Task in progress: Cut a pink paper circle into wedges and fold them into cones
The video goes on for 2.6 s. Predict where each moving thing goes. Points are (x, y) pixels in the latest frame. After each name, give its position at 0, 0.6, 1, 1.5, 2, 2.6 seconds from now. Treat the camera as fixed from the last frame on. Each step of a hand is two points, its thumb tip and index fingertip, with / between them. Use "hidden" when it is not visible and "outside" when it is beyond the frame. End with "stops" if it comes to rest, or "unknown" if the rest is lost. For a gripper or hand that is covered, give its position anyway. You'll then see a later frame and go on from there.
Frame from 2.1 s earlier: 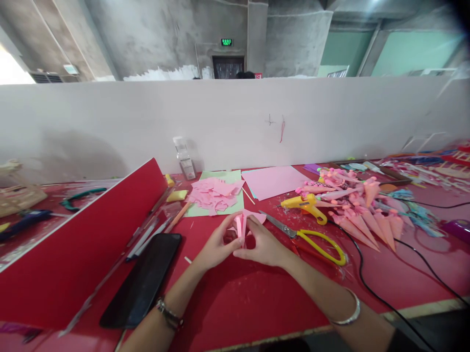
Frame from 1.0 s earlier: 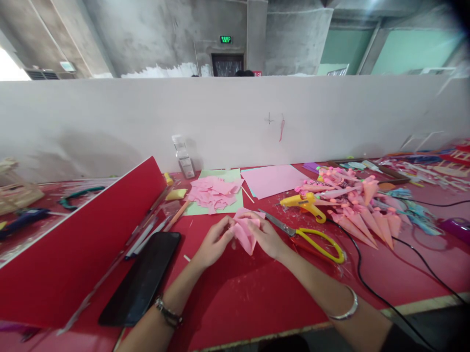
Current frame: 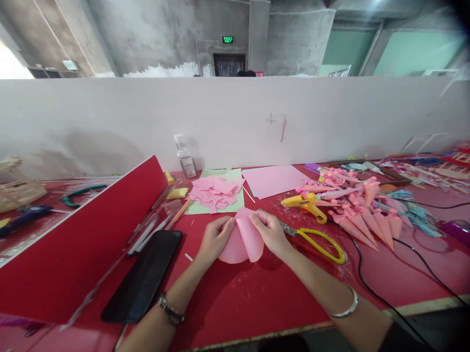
pink paper wedge: (250, 239) (251, 235) (245, 243) (244, 240) (245, 233) (252, 218)
pink paper wedge: (233, 246) (236, 243) (227, 251) (226, 248) (225, 243) (228, 207)
left hand: (233, 221)/(238, 228) (230, 226)/(237, 226) (232, 221)/(228, 232) (228, 217)/(222, 231) (224, 215)/(223, 226) (224, 213)/(220, 227)
right hand: (251, 216)/(250, 225) (251, 216)/(255, 228) (252, 217)/(254, 228) (250, 219)/(248, 228) (252, 216)/(256, 226) (258, 211)/(256, 213)

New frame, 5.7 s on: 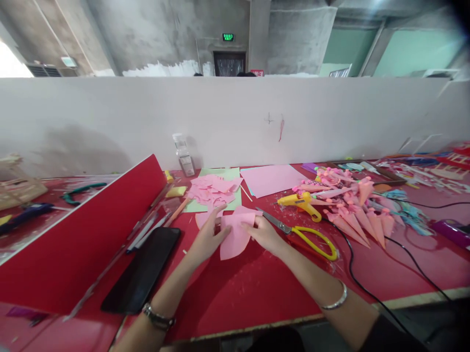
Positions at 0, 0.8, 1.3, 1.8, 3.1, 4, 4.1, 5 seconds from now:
pink paper wedge: (235, 235) (244, 257) (234, 264) (237, 268) (232, 273) stops
left hand: (230, 225)/(226, 208) (208, 263)/(206, 242) (221, 269)/(208, 244) (224, 297)/(233, 277) (217, 293)/(226, 286) (228, 289)/(231, 288) (227, 287)/(230, 287) (227, 285)/(226, 289)
right hand: (240, 224)/(236, 222) (254, 264)/(252, 264) (256, 260)/(262, 234) (251, 283)/(239, 284) (245, 305)/(239, 289) (247, 285)/(247, 289) stops

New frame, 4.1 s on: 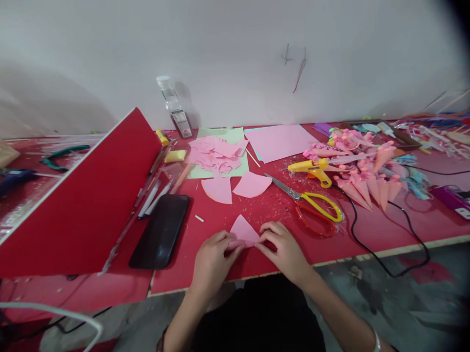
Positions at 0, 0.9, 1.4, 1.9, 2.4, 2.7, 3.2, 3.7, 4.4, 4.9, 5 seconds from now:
pink paper wedge: (244, 233) (243, 234) (242, 235) (242, 232) (243, 232) (243, 233) (245, 237) (246, 248) (252, 253) stops
left hand: (241, 245)/(242, 245) (239, 244)/(238, 246) (238, 247)/(229, 244) (235, 242)/(226, 251) (233, 242)/(226, 248) (233, 242)/(226, 249) (229, 244)/(228, 232) (219, 246)/(230, 234) (249, 280)/(248, 263) (240, 268)/(242, 261) (240, 265)/(240, 261)
right hand: (259, 243)/(259, 245) (258, 241)/(258, 244) (257, 241)/(260, 244) (258, 239)/(260, 244) (244, 243)/(256, 239) (256, 240)/(261, 240) (272, 239)/(254, 232) (245, 282)/(242, 244) (257, 275)/(253, 263) (257, 265)/(255, 265) (255, 261)/(257, 264)

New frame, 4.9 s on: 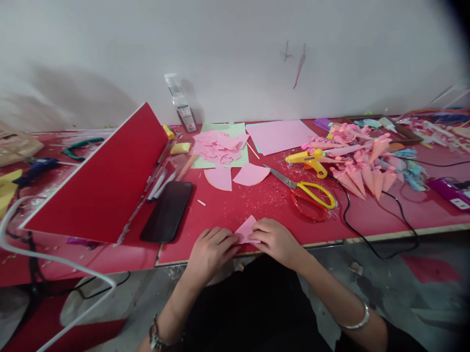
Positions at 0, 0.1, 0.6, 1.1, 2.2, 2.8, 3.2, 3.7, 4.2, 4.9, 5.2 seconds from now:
pink paper wedge: (246, 231) (247, 230) (246, 229) (244, 230) (247, 228) (244, 228) (245, 225) (246, 221) (246, 215) stops
yellow hot glue gun: (310, 158) (310, 158) (310, 158) (310, 158) (310, 158) (310, 158) (310, 158) (310, 158) (311, 159) (309, 152) (285, 186)
left hand: (236, 245)/(239, 240) (237, 242)/(237, 240) (235, 235)/(227, 245) (230, 236)/(228, 235) (222, 239)/(243, 236) (214, 255)/(229, 244) (221, 249)/(230, 242) (246, 249)/(250, 231) (254, 248)/(251, 222) (250, 239)/(249, 215) (250, 239)/(249, 216)
right hand: (251, 242)/(250, 244) (249, 239)/(252, 242) (249, 229)/(254, 233) (249, 227)/(252, 229) (261, 226)/(261, 219) (254, 225)/(254, 217) (250, 229)/(248, 214) (258, 220)/(252, 223) (313, 172)/(317, 161) (308, 166)/(311, 158) (284, 203)/(292, 187)

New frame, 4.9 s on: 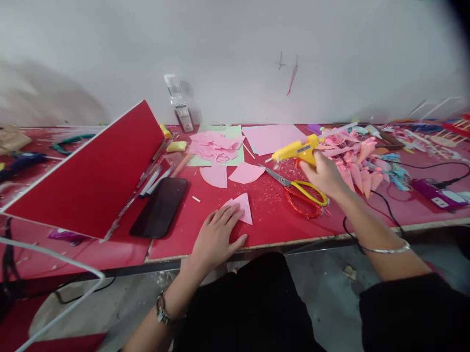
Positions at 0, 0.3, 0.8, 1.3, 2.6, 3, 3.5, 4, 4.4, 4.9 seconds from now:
pink paper wedge: (241, 208) (241, 208) (241, 208) (242, 208) (242, 209) (241, 209) (242, 208) (241, 205) (241, 203) (250, 171)
yellow hot glue gun: (302, 151) (278, 183) (275, 193) (274, 194) (267, 179) (265, 174) (311, 152) (309, 160) stops
left hand: (244, 235)/(244, 211) (244, 234)/(243, 212) (245, 235)/(243, 211) (245, 234)/(243, 212) (245, 234)/(242, 212) (244, 235)/(242, 211) (242, 236)/(239, 212) (234, 212)/(229, 202) (231, 205)/(229, 185) (239, 165)/(237, 177)
right hand: (301, 163)/(304, 156) (278, 199)/(286, 184) (282, 203)/(283, 194) (283, 203)/(283, 195) (278, 188)/(276, 178) (276, 184)/(273, 176) (314, 164)/(314, 159) (309, 173)/(310, 164) (320, 185)/(323, 176) (276, 173)/(268, 169)

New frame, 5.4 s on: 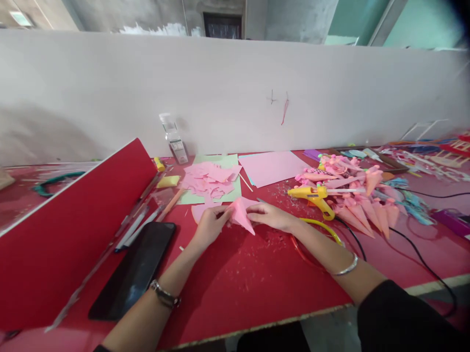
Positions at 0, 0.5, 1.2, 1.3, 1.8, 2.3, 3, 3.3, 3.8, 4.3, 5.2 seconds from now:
pink paper wedge: (242, 213) (246, 212) (247, 219) (247, 219) (254, 209) (252, 207) (251, 208) (254, 210) (251, 214) (252, 218) (245, 214)
left hand: (235, 210)/(231, 224) (240, 214)/(242, 219) (241, 215)/(238, 224) (237, 211)/(237, 220) (247, 222)/(247, 223) (237, 213)/(239, 215) (238, 217)/(242, 208) (244, 218)/(244, 226) (243, 218)/(247, 227) (249, 229)/(253, 239) (247, 224)/(248, 230)
right hand: (247, 218)/(240, 218) (248, 217)/(253, 227) (246, 227)/(247, 229) (245, 227)/(245, 229) (249, 217)/(249, 215) (250, 214)/(243, 212) (251, 213)/(245, 214) (248, 219)/(241, 223) (252, 209)/(257, 216) (252, 207)/(260, 218) (310, 236)/(309, 233)

